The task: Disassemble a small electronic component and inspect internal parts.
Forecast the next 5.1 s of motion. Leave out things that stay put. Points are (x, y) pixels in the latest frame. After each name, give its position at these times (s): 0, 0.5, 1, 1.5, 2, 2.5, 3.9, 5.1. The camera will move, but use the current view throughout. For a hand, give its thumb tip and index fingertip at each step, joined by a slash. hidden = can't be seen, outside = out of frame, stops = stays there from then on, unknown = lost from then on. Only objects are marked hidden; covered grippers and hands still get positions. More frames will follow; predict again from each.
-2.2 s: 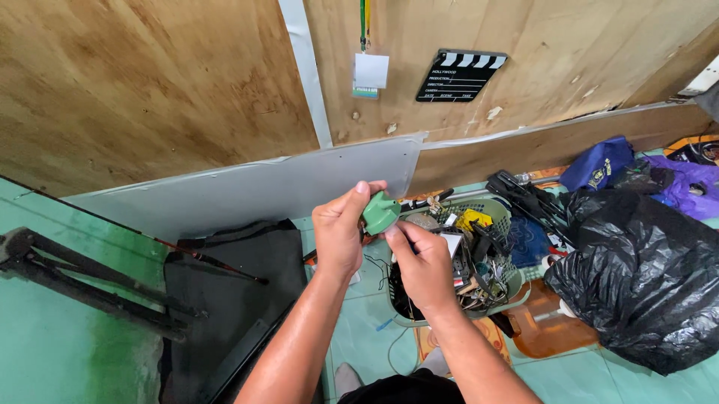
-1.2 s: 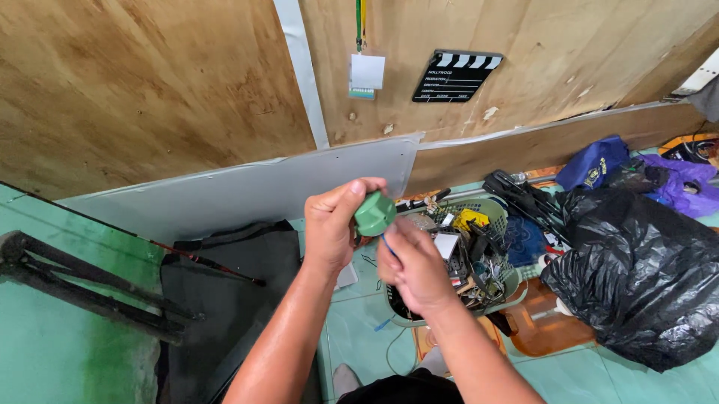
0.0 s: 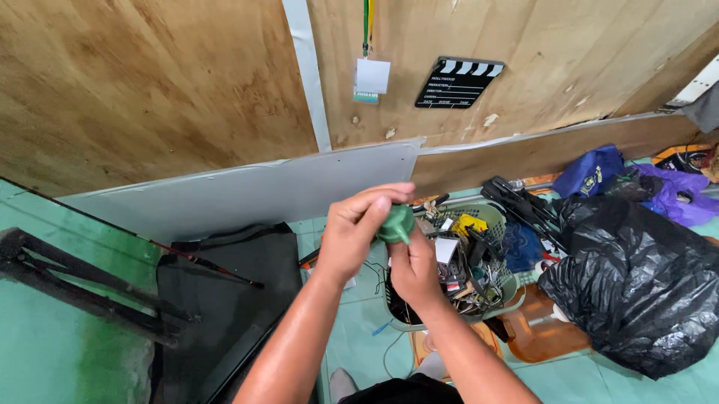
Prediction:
green plastic cap with blue tube: (397, 223) (415, 246) (427, 254) (425, 242) (379, 207) (385, 227) (398, 219) (397, 207)
left hand: (388, 202)/(402, 197) (443, 274)/(427, 208) (450, 274)/(446, 224) (437, 267)/(427, 217) (353, 202)/(371, 182) (356, 217)/(398, 197) (382, 220)/(396, 191) (383, 215)/(389, 190)
right hand: (394, 231)/(387, 219) (410, 246)/(407, 219) (429, 248)/(420, 226) (423, 255)/(426, 221) (399, 235)/(417, 206) (390, 247)/(407, 211) (401, 238)/(427, 205) (409, 220)/(418, 193)

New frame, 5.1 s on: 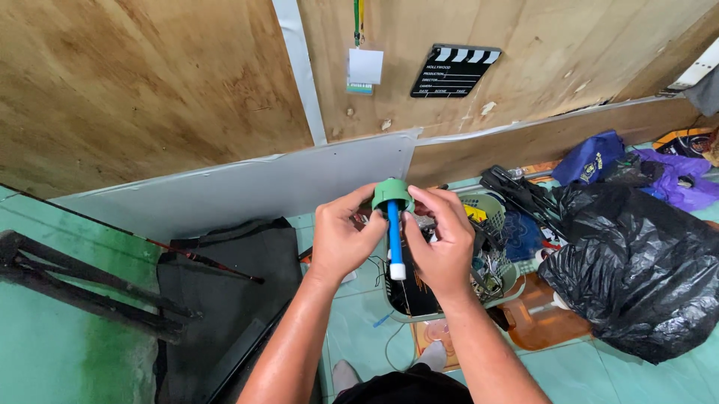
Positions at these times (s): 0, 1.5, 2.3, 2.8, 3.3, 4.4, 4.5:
green plastic cap with blue tube: (392, 202) (402, 205) (352, 226) (277, 261) (276, 320) outside outside
left hand: (379, 210)/(384, 185) (401, 210)/(398, 184) (340, 232)/(332, 203) (274, 274)/(237, 231) (277, 344)/(250, 304) outside outside
right hand: (405, 215)/(413, 188) (414, 209)/(420, 197) (366, 231)/(374, 212) (298, 297)/(287, 236) (312, 331)/(270, 290) outside outside

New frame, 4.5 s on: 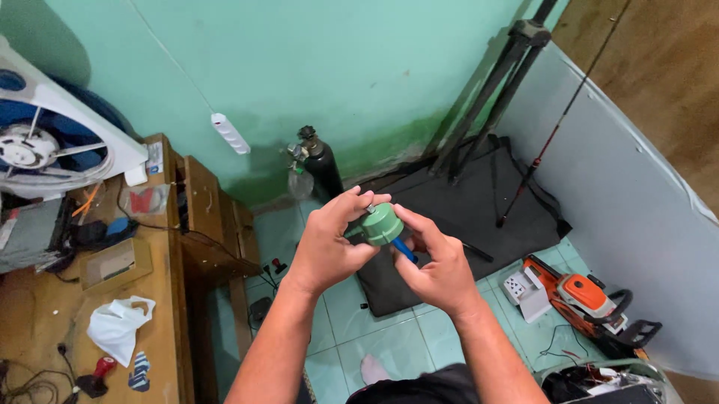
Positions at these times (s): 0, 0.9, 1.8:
green plastic cap with blue tube: (383, 227) (292, 193) (117, 302)
left hand: (377, 236)/(373, 195) (315, 196)/(280, 170) (121, 292)/(88, 294)
right hand: (396, 251)/(399, 205) (304, 209)/(294, 173) (156, 304)/(122, 282)

